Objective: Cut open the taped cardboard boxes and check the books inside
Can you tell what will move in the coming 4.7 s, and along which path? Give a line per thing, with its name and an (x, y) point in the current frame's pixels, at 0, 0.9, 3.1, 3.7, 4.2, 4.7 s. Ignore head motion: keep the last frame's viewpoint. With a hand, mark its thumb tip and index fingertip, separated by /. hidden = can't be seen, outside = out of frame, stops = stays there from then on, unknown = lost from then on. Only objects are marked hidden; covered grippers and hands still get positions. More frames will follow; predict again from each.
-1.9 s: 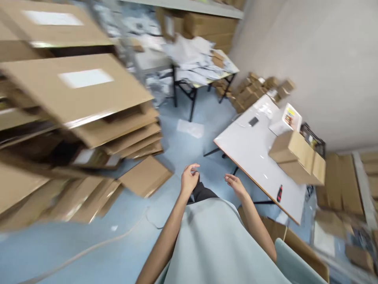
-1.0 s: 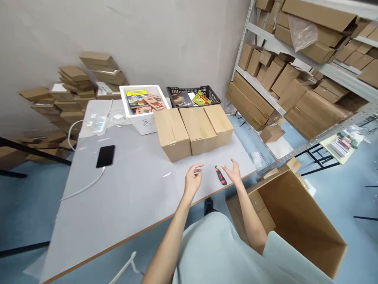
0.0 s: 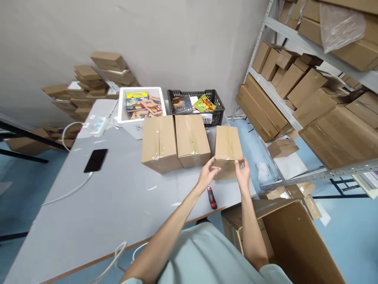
taped cardboard box with white label: (228, 150) (125, 224) (148, 211) (133, 212) (122, 217) (139, 212)
left hand: (220, 168)/(216, 157) (139, 194)/(153, 176) (115, 242)/(121, 236) (103, 250)/(100, 240) (90, 234)/(93, 225) (87, 232)/(98, 219)
right hand: (236, 160)/(242, 156) (108, 260)/(164, 218) (181, 216)/(189, 211) (172, 224)/(182, 213) (167, 208)/(178, 200) (187, 201)/(205, 190)

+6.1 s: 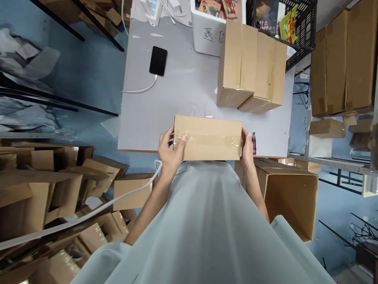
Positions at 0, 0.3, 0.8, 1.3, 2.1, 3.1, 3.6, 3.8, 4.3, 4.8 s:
taped cardboard box with white label: (207, 138) (217, 138) (233, 143) (222, 135) (210, 135) (213, 129) (212, 132) (210, 131) (212, 131) (213, 127)
left hand: (185, 136)/(175, 127) (191, 137)/(187, 128) (198, 126)/(204, 133) (192, 128)/(190, 127) (168, 112)/(179, 119) (191, 127)/(189, 124) unknown
right hand: (248, 132)/(239, 125) (228, 145)/(240, 129) (267, 142)/(270, 132) (258, 138)/(251, 130) (250, 128)/(237, 130) (236, 140)/(237, 136) (239, 125)/(237, 124) (250, 131)/(242, 127) (242, 144)/(239, 139) (264, 122)/(269, 120)

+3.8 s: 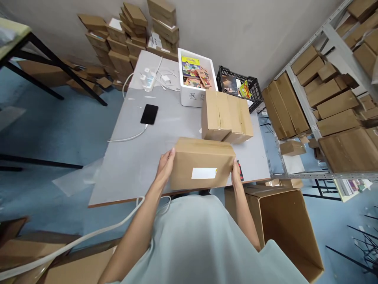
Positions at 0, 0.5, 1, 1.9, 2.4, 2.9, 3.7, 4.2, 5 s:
pair of taped cardboard boxes: (227, 117) (227, 117) (227, 117) (249, 123) (248, 116) stops
red and black utility knife: (240, 170) (240, 170) (240, 170) (240, 170) (240, 170) (243, 159) (185, 166) (182, 165) (216, 161)
left hand: (173, 149)/(178, 153) (175, 174)/(173, 168) (198, 130)/(187, 123) (238, 130)/(230, 122) (222, 134)/(210, 125) (186, 153)/(171, 143) (185, 174)/(183, 155) (185, 175)/(183, 156) (184, 173)/(180, 155)
right hand: (235, 159)/(228, 157) (231, 172)/(227, 168) (244, 150)/(248, 147) (263, 138)/(262, 137) (238, 161)/(242, 155) (242, 156)/(240, 157) (180, 166)/(187, 165) (184, 166)/(188, 165) (213, 161)/(211, 165)

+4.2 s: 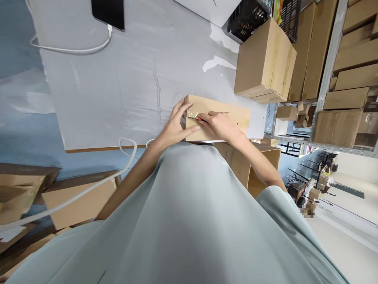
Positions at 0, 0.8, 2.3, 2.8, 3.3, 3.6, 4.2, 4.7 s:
taped cardboard box with white label: (216, 119) (213, 118) (197, 119) (207, 111) (228, 117) (229, 121) stops
red and black utility knife: (200, 119) (236, 121) (252, 128) (246, 123) (255, 121) (255, 122) (216, 132) (212, 130)
left hand: (199, 129)/(192, 104) (197, 127)/(187, 102) (199, 110)/(183, 96) (180, 102)/(164, 93) unknown
right hand: (200, 120)/(200, 118) (232, 120)/(225, 123) (248, 127)/(244, 127) (247, 122)/(240, 122) (255, 122)/(253, 117) (255, 123)/(254, 118) (214, 136)/(213, 124) (211, 133)/(210, 121)

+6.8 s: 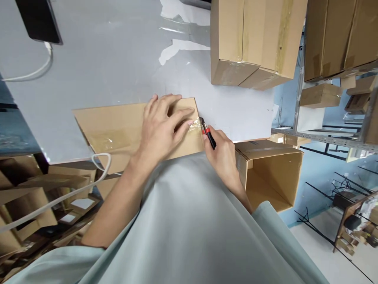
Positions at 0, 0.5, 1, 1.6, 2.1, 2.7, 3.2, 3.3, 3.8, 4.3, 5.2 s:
taped cardboard box with white label: (142, 133) (135, 134) (128, 136) (132, 137) (132, 134) (132, 133) (146, 134) (162, 132) (121, 137) (177, 124) (143, 129)
red and black utility knife: (207, 133) (205, 132) (205, 138) (206, 145) (207, 140) (210, 157) (226, 126) (222, 121) (198, 119) (226, 116) (126, 133)
left hand: (196, 122)/(195, 114) (194, 122)/(197, 116) (191, 121)/(198, 115) (194, 124)/(201, 120) (196, 127)/(204, 118) (195, 127)/(204, 118) (135, 130)/(81, 97) (123, 132)/(55, 105) (26, 144)/(21, 136) (129, 115)/(146, 118) (122, 144)/(125, 119)
right hand: (205, 135)/(201, 127) (202, 136)/(205, 128) (202, 140)/(206, 136) (204, 149)/(208, 147) (203, 141)/(209, 134) (207, 156)/(207, 155) (225, 121)/(221, 126) (220, 118)/(218, 123) (198, 117)/(197, 122) (224, 120)/(226, 118) (116, 138)/(129, 128)

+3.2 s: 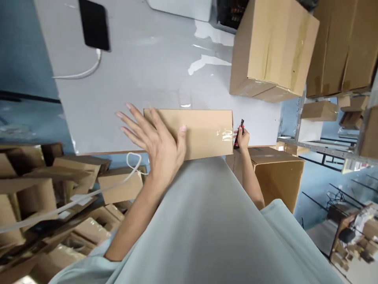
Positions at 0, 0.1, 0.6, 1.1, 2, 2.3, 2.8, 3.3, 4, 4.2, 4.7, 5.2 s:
taped cardboard box with white label: (192, 133) (192, 133) (157, 134) (201, 127) (182, 129) (181, 128) (184, 127) (192, 124) (191, 127) (190, 128) (178, 134) (200, 133)
red and black utility knife: (240, 132) (237, 127) (218, 124) (245, 123) (169, 131) (168, 130) (176, 130) (238, 129) (239, 133) (236, 132) (231, 134) (238, 132)
left hand: (185, 129)/(156, 101) (175, 130)/(137, 105) (94, 134)/(83, 127) (162, 116)/(172, 119) (164, 140)/(166, 119) (162, 139)/(166, 119) (160, 138)/(162, 116) (181, 127)/(173, 115) (180, 123)/(162, 109) (173, 122)/(157, 107) (130, 119)/(120, 112) (162, 117)/(170, 110)
right hand: (240, 127)/(236, 131) (236, 124)/(233, 128) (219, 122)/(216, 126) (244, 126)/(244, 125) (163, 134)/(169, 127) (164, 134)/(170, 126) (183, 131)/(178, 127) (239, 130)/(231, 129) (237, 133)/(234, 133) (235, 131)/(230, 132) (231, 131)/(228, 137) (234, 131)/(239, 124)

